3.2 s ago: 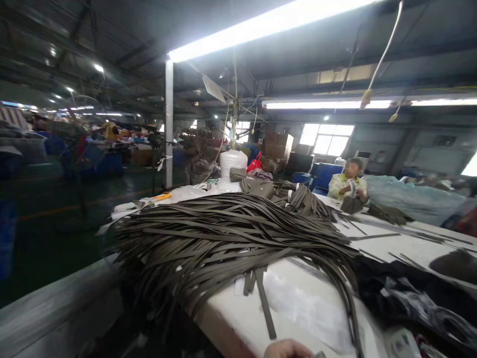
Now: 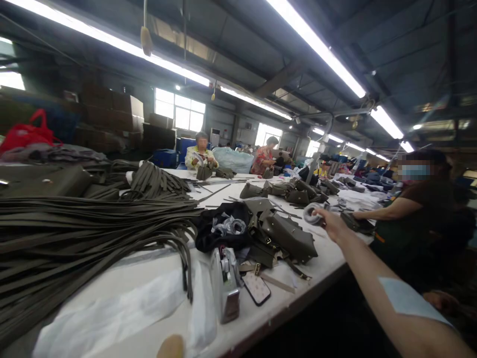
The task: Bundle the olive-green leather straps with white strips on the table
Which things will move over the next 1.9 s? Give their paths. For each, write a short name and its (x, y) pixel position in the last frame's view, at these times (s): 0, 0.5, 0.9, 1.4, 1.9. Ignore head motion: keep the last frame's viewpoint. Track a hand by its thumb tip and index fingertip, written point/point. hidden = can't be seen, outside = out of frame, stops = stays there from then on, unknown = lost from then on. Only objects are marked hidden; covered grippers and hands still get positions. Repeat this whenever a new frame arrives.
coiled strap with white wrap: (313, 214) (247, 210) hidden hidden hidden
black cloth holding coiled straps: (224, 227) (224, 227) (224, 226) (230, 219) (234, 177)
right hand: (310, 211)/(311, 217) (246, 218)/(245, 214) (241, 211)/(238, 212) (245, 205)/(242, 206) (243, 169)/(242, 165)

